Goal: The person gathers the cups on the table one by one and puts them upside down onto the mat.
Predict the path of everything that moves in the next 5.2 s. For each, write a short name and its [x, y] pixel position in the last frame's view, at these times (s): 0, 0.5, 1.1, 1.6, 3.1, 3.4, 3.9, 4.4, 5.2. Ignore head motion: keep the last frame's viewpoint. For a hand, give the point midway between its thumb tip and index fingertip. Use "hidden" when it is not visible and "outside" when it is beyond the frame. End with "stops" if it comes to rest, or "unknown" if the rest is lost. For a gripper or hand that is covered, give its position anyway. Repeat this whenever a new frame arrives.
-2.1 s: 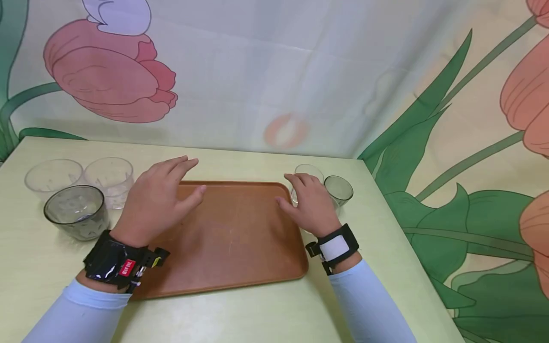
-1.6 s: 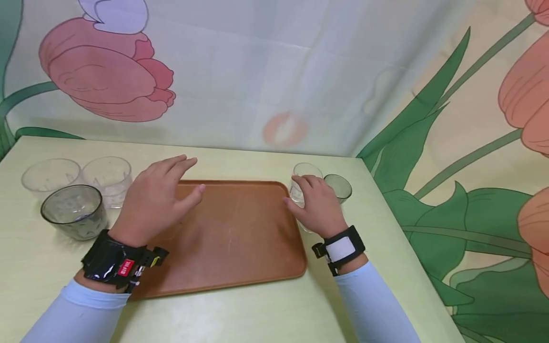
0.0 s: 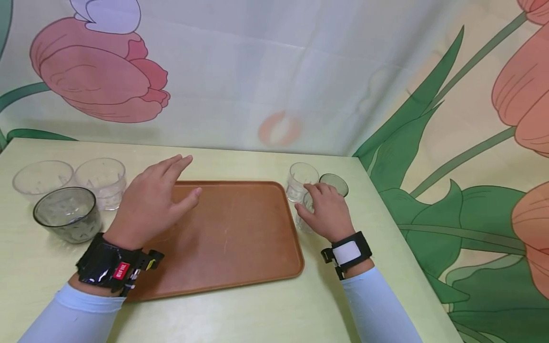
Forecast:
small clear faceted cup: [305, 214] [305, 214] [305, 214] [305, 214] [307, 218] [307, 217] [303, 212] [301, 208] [296, 207]

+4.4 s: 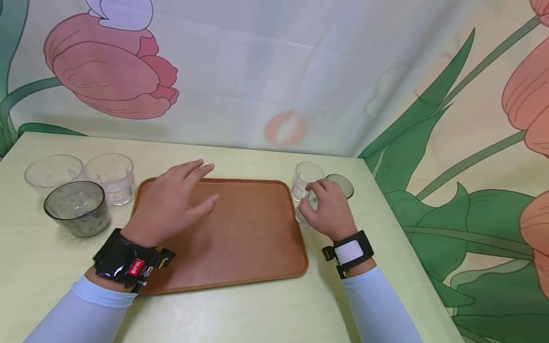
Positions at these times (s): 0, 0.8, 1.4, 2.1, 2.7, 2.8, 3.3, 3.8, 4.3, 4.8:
small clear faceted cup: [306, 208] [301, 206] [295, 203] [286, 202] [280, 200] [279, 199] [274, 199] [268, 198] [262, 200] [255, 202]
left hand: [214, 181] [220, 185] [223, 187] [226, 189] [229, 192] [230, 193] unknown
right hand: [296, 192] [292, 190] [286, 187] [281, 183] [277, 182] [276, 182] [272, 181] [267, 182] [262, 182] [257, 182]

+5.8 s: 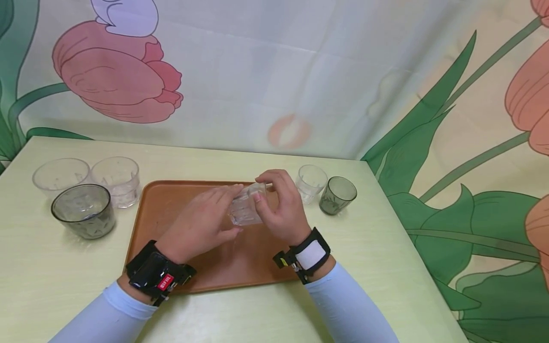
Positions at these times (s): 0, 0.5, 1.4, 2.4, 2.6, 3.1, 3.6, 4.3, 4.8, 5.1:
right hand: [252, 186] [251, 187] [248, 192] [253, 199] [253, 199] [253, 198] [252, 197] [277, 200] [283, 210] [284, 209]

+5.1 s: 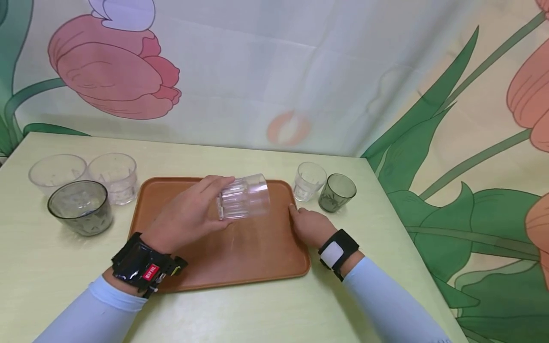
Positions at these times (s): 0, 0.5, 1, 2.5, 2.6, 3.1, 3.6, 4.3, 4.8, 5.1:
small clear faceted cup: [244, 197] [242, 197] [233, 196] [204, 182] [201, 182] [194, 183] [187, 182] [181, 184] [176, 187] [175, 187]
left hand: [232, 198] [231, 198] [223, 197] [197, 183] [195, 183] [191, 182] [186, 180] stops

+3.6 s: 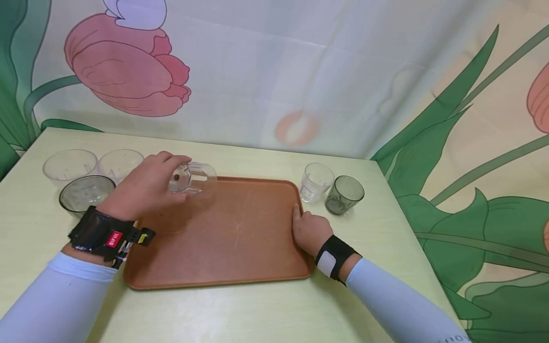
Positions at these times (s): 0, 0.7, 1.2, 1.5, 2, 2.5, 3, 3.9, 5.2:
small clear faceted cup: [194, 180] [188, 182] [183, 184] [182, 184] [181, 187] [179, 186] stops

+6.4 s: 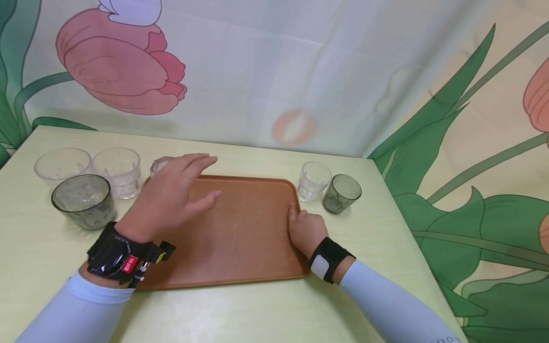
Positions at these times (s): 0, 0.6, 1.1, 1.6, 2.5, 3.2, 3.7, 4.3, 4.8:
left hand: [217, 176] [219, 177] [220, 178] [222, 181] [226, 182] stops
right hand: [285, 208] [286, 207] [286, 206] [276, 191] [262, 184] [267, 183] [276, 180] [290, 179] [302, 179]

